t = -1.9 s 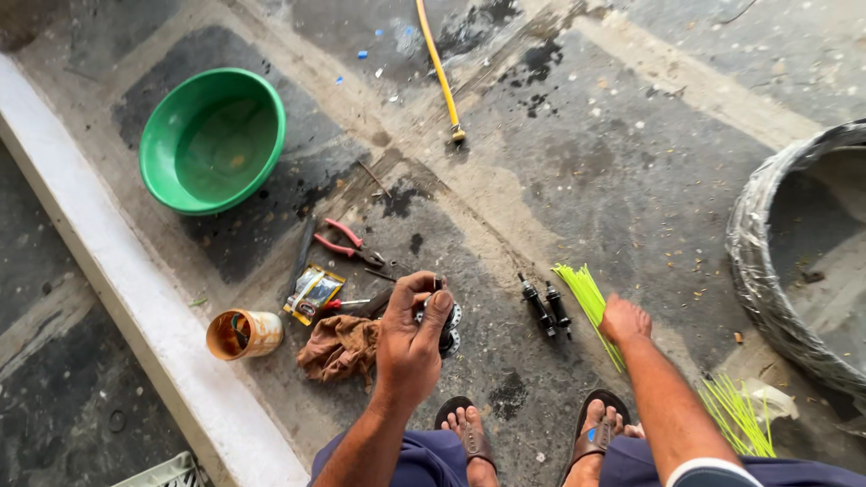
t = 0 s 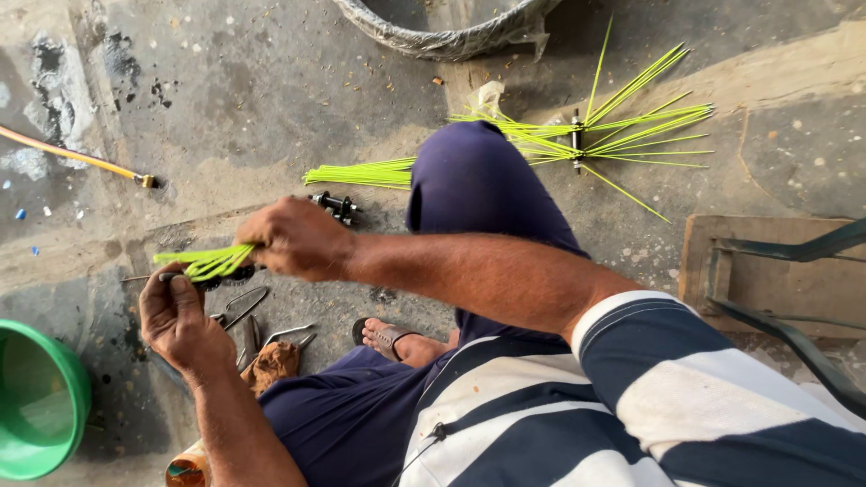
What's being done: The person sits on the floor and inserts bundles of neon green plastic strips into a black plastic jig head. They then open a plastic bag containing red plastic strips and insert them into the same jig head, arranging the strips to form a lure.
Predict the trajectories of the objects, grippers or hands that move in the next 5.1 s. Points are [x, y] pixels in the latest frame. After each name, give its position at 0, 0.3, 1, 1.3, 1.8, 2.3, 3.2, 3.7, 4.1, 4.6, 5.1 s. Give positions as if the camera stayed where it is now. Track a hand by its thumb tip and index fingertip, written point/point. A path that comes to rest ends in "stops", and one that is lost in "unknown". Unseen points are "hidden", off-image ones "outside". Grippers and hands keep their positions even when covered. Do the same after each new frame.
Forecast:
black bicycle wheel hub: [216, 275] [234, 274] [255, 280] [254, 284] [256, 273] [240, 289] [237, 293] [237, 296] [238, 295] [242, 296] [248, 291]
bunch of neon green spokes: [223, 258] [301, 178] [194, 247] [174, 264] [147, 311] [276, 269] [296, 261] [295, 262] [296, 265] [294, 268] [238, 259]
left hand: [178, 278]/[174, 268] [185, 296]/[189, 261] [247, 274]/[231, 259] [244, 276]/[228, 262] [244, 269]/[231, 253] [222, 285]/[213, 270] [221, 290]/[215, 274] [220, 293]/[213, 275] [221, 293]/[216, 274] [226, 293]/[220, 275] [233, 288]/[227, 271]
right hand: [250, 256]/[239, 254] [319, 205]/[294, 192] [236, 171]/[250, 165] [219, 190]/[238, 186] [204, 254]/[218, 259] [299, 248]/[301, 247] [317, 249]/[320, 248] [316, 252]/[317, 249] [315, 255]/[316, 252] [314, 259]/[316, 256] [267, 231]/[269, 224]

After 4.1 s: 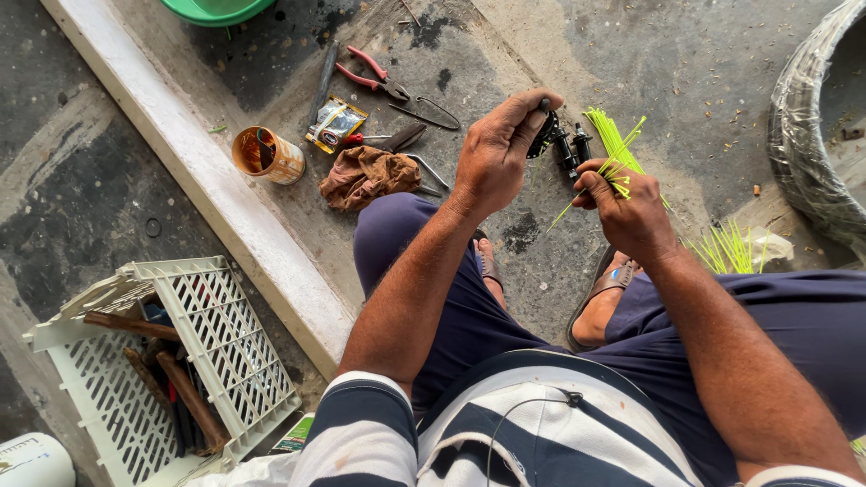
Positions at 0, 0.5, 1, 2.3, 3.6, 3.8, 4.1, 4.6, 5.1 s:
bunch of neon green spokes: [606, 172] [603, 173] [689, 140] [681, 123] [688, 96] [683, 105] [617, 135] [679, 97] [651, 111]
left hand: [542, 114]/[557, 98] [542, 118]/[554, 101] [549, 122]/[560, 106] [560, 124]/[572, 108] [556, 121]/[572, 108] [554, 120]/[570, 108] stops
right hand: [586, 175]/[578, 171] [583, 176]/[575, 174] [661, 136]/[652, 129] [650, 106]/[641, 100] [651, 80]/[644, 80] [643, 92]/[636, 90] [612, 124]/[613, 108] [651, 93]/[633, 96] [620, 100]/[605, 103]

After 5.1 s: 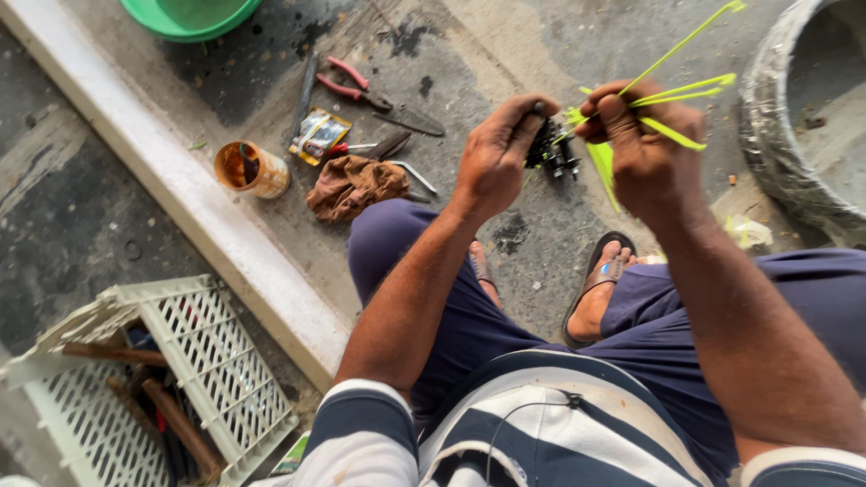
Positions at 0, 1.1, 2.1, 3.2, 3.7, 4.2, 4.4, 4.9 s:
black bicycle wheel hub: [540, 137] [536, 134] [541, 131] [541, 133] [537, 131] [526, 129] [543, 116] [549, 108]
bunch of neon green spokes: [636, 106] [644, 97] [658, 83] [678, 66] hidden hidden hidden hidden
left hand: [537, 118]/[550, 106] [531, 116]/[542, 106] [537, 116]/[550, 103] [538, 115]/[548, 104] [536, 115]/[548, 103] [513, 123]/[523, 113] [532, 120]/[542, 105] [541, 110]/[549, 96]
right hand: [606, 96]/[591, 100] [608, 98]/[595, 101] [632, 74]/[619, 92] [652, 66]/[622, 92] [595, 117]/[597, 79] [630, 153]/[649, 143] [612, 165]/[626, 151] [617, 167]/[616, 166]

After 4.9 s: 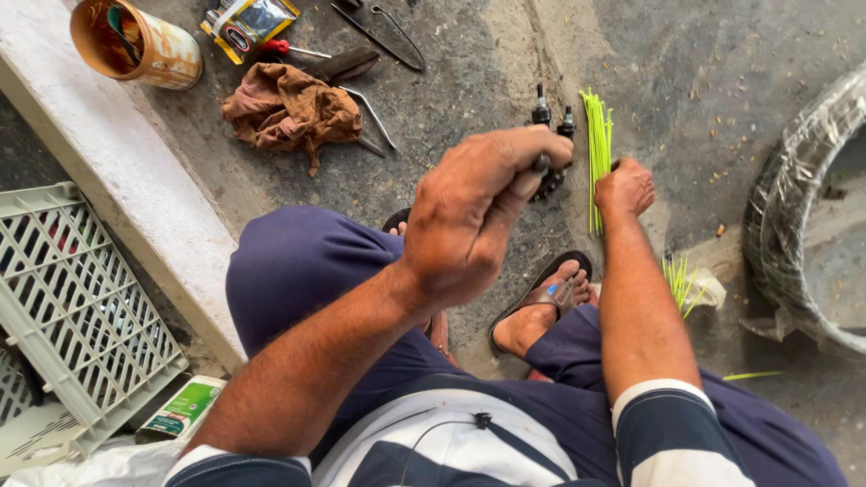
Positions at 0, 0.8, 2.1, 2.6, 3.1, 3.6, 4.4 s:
black bicycle wheel hub: [547, 176] [556, 156] [557, 148] [554, 150] [552, 156] stops
bunch of neon green spokes: [605, 156] [794, 169] [774, 229] [785, 228] [716, 204] [669, 197] [820, 237]
left hand: [535, 173]/[554, 157] [563, 137]/[584, 114] [561, 129]/[584, 110] [560, 135]/[583, 114] [558, 140]/[581, 122] [562, 146]/[583, 134] [559, 142]/[579, 128]
right hand: [613, 167]/[613, 164] [760, 148]/[761, 150] [756, 200]/[731, 189] [778, 212]/[750, 195] [680, 192]/[654, 188] [645, 207]/[633, 202] outside/[802, 221]

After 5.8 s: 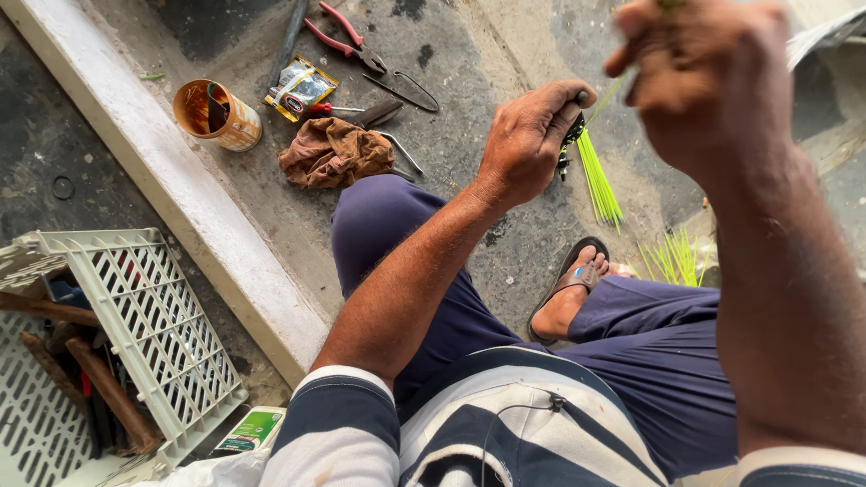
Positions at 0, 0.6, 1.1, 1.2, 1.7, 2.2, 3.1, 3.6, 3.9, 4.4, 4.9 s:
black bicycle wheel hub: [572, 124] [562, 122] [543, 109] [540, 108] [547, 102] [562, 111] [557, 109] [561, 114] stops
bunch of neon green spokes: hidden [588, 171] [580, 161] [584, 163] [635, 129] [749, 53] [757, 41] [713, 35] [670, 38] [723, 20] [639, 32]
left hand: [579, 105]/[588, 93] [556, 121]/[573, 105] [536, 105]/[549, 91] [530, 106]/[544, 87] [540, 86]/[555, 70] [569, 96]/[573, 78] [564, 93]/[568, 78] [570, 98]/[572, 81] stops
right hand: [637, 15]/[621, 26] [592, 157]/[599, 148] [588, 172]/[588, 170] [591, 177]/[591, 172] [609, 142]/[618, 134] [716, 54]/[703, 49] [743, 28]/[736, 33] [681, 38]/[678, 41] [643, 43]/[631, 54] [700, 18]/[679, 27] [618, 54]/[607, 68]

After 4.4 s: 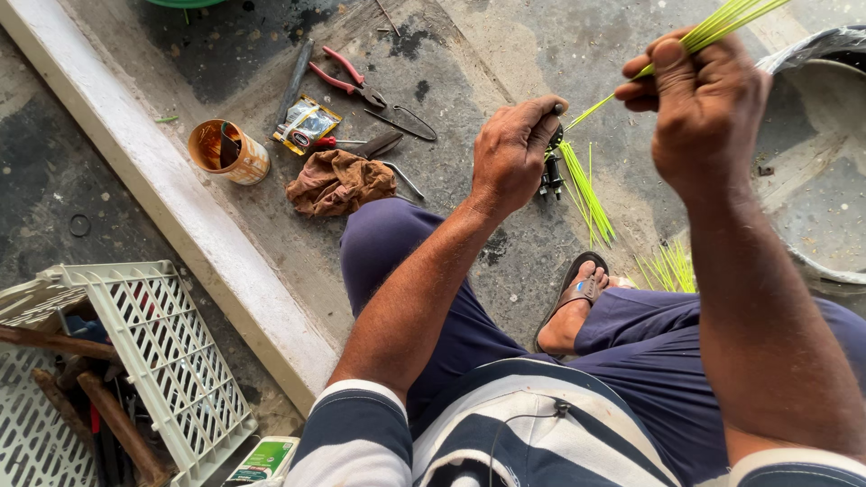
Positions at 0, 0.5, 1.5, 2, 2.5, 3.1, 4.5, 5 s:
bunch of neon green spokes: [690, 45] [618, 58] [679, 48] [669, 56] [665, 52] [689, 54] [679, 61] [672, 64]
right hand: [670, 44]/[653, 53] [601, 78]/[592, 91] [670, 45]/[646, 64] [666, 53]/[643, 62] [650, 46]/[629, 67] [727, 37]/[688, 55] [699, 51]/[661, 70] [665, 57]/[635, 78]

